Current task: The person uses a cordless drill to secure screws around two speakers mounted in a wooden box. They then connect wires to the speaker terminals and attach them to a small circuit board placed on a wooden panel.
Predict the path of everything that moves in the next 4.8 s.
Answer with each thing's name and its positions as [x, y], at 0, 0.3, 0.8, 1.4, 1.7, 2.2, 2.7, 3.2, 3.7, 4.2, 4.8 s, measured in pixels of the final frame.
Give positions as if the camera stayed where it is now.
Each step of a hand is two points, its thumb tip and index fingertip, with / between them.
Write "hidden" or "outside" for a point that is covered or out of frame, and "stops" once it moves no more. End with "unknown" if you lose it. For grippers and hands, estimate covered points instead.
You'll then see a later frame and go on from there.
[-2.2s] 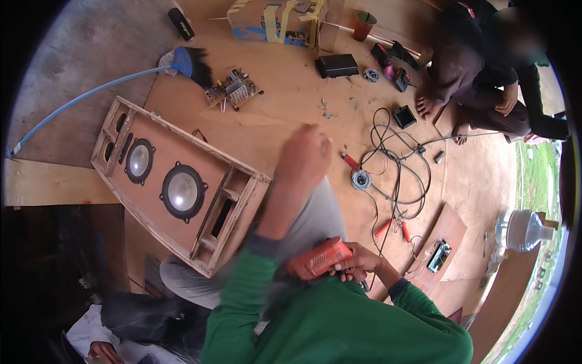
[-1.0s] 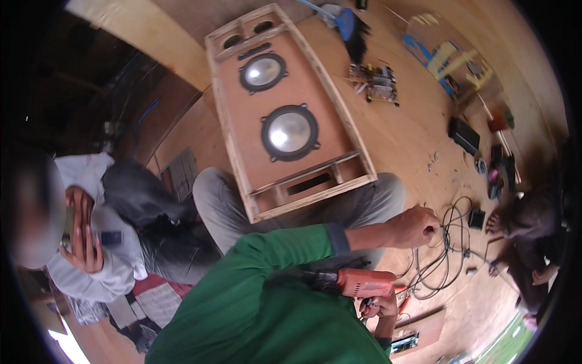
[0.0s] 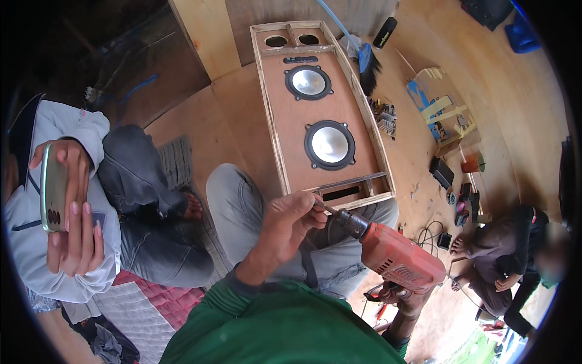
red power drill: [398, 258] [396, 256] [399, 252] [427, 175] [416, 166] [414, 164] [411, 159] [407, 157] [404, 156] [406, 162] [407, 156]
small metal screw: [320, 204] [319, 199] [329, 185] [364, 159] [357, 158] [353, 159] stops
left hand: [302, 195]/[317, 199] [305, 184]/[315, 195] [317, 172]/[329, 177] [352, 201]/[353, 184] [352, 203]/[352, 186] [352, 204]/[352, 188] [356, 210]/[350, 196] [355, 214]/[348, 205] stops
right hand: [398, 291]/[408, 257] [392, 287]/[422, 250] [398, 279]/[433, 247] [441, 213]/[452, 164] [431, 199]/[438, 152] [428, 196]/[434, 146] [435, 191]/[431, 138] [423, 184]/[418, 135] [414, 175]/[414, 133] [420, 179]/[415, 140] [425, 183]/[417, 132]

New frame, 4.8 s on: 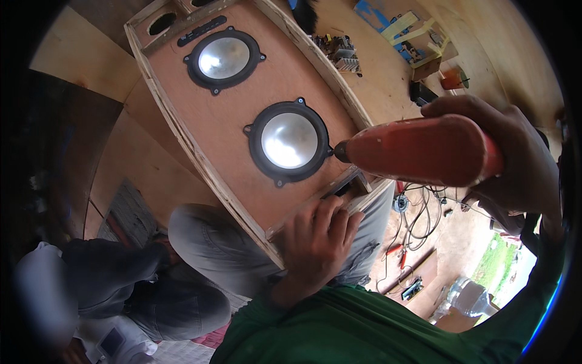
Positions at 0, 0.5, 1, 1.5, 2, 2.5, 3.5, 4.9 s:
red power drill: [420, 151] [486, 155] [388, 256] [357, 258] [357, 258] [364, 269] [352, 251] [419, 262]
small metal screw: hidden hidden hidden hidden hidden [365, 225] hidden [303, 280]
left hand: [354, 217]/[344, 214] [349, 215]/[343, 208] [378, 289]/[368, 246] [345, 274]/[338, 244] [344, 263]/[334, 243] [360, 241]/[361, 226] [331, 241]/[325, 240] [261, 283]/[280, 279]
right hand: [450, 187]/[435, 113] [497, 210]/[509, 119] [400, 266]/[390, 247] [402, 149]/[402, 143] [402, 136]/[403, 133] [376, 215]/[381, 207] [356, 264]/[372, 243] [432, 299]/[422, 247]

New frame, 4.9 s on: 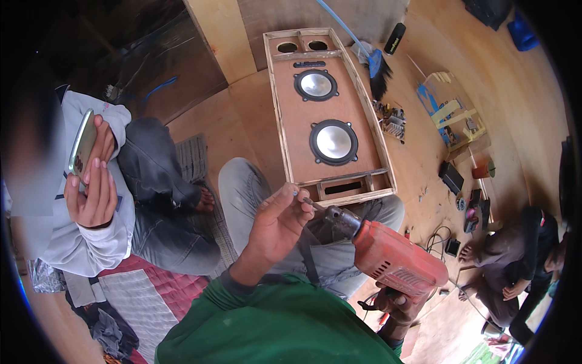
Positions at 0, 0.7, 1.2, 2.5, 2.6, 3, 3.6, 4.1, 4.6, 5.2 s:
red power drill: [397, 260] [388, 249] [376, 262] [346, 96] [346, 97] [346, 97] [346, 97] [344, 95] [344, 93] [340, 87]
small metal screw: [307, 201] [301, 196] [302, 190] [303, 118] stops
left hand: [282, 187]/[295, 191] [282, 187]/[297, 189] [285, 179]/[301, 184] [310, 126]/[270, 99] stops
right hand: [401, 300]/[404, 262] [391, 289]/[399, 251] [372, 293]/[399, 265] [365, 121]/[376, 116] [365, 121]/[377, 116] [364, 121]/[375, 115] [365, 122]/[377, 116] [364, 120]/[376, 113] [363, 118]/[374, 110] [362, 110]/[373, 103]

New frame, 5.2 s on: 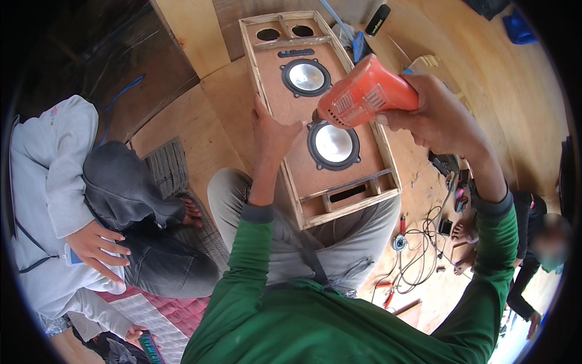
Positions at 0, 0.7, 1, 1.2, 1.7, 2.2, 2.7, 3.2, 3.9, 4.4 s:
red power drill: [364, 94] [362, 79] [361, 80] [362, 83] [363, 88] stops
small metal screw: [309, 126] [318, 123] [321, 122] [321, 122] hidden hidden hidden hidden hidden hidden
left hand: [299, 122]/[253, 96] [363, 33]/[373, 47] [353, 30]/[365, 47] [355, 34]/[364, 48] [362, 35]/[372, 52] [362, 36]/[382, 55] [366, 37]/[383, 58] [369, 39]/[384, 65] [372, 41]/[381, 63] [362, 41]/[367, 62]
right hand: [382, 118]/[389, 108] [389, 105]/[397, 102] [383, 103]/[397, 105] [382, 99]/[394, 103] [377, 101]/[388, 99] [380, 110]/[386, 95] [377, 110]/[380, 90] [379, 110]/[379, 94] stops

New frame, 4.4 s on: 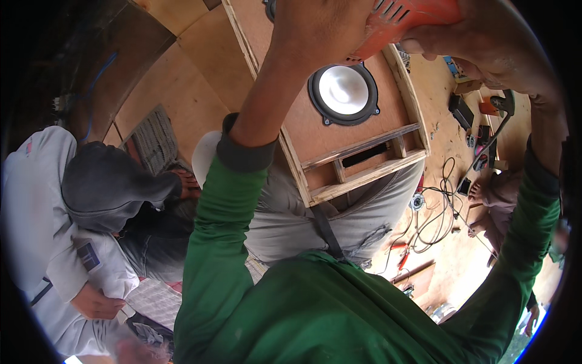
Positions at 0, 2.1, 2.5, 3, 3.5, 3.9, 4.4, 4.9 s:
red power drill: [396, 18] [393, 67] [389, 60] [375, 32] [363, 20] [369, 21] [370, 26] [351, 35]
left hand: outside [287, 107]/[259, 87] [287, 101]/[257, 81] [287, 101]/[257, 80] [286, 102]/[259, 79] [287, 104]/[261, 81] [289, 105]/[264, 84] [288, 105]/[259, 86]
right hand: [419, 46]/[413, 30] [417, 111]/[423, 93] [419, 107]/[424, 90] [424, 77]/[429, 62] [414, 54]/[435, 47] [424, 59]/[442, 54] [419, 65]/[433, 57] [399, 68]/[407, 45]

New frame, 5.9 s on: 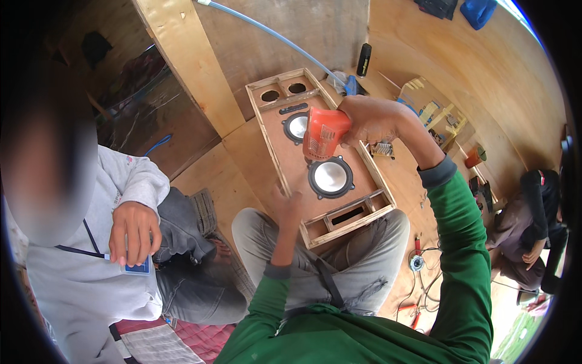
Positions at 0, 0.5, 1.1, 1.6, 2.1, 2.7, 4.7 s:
red power drill: [326, 132] [355, 117] [428, 183] [406, 197] [403, 198] [409, 199] [409, 199]
left hand: [295, 192]/[281, 179] [294, 191]/[278, 181] [290, 194]/[275, 180] [291, 196]/[277, 183] [292, 195]/[278, 183] [289, 187]/[268, 175] unknown
right hand: [348, 143]/[356, 133] [376, 138]/[380, 131] [436, 194]/[425, 195] [416, 207]/[407, 207] [413, 207]/[405, 212] [434, 200]/[441, 200] [543, 251]/[549, 208]

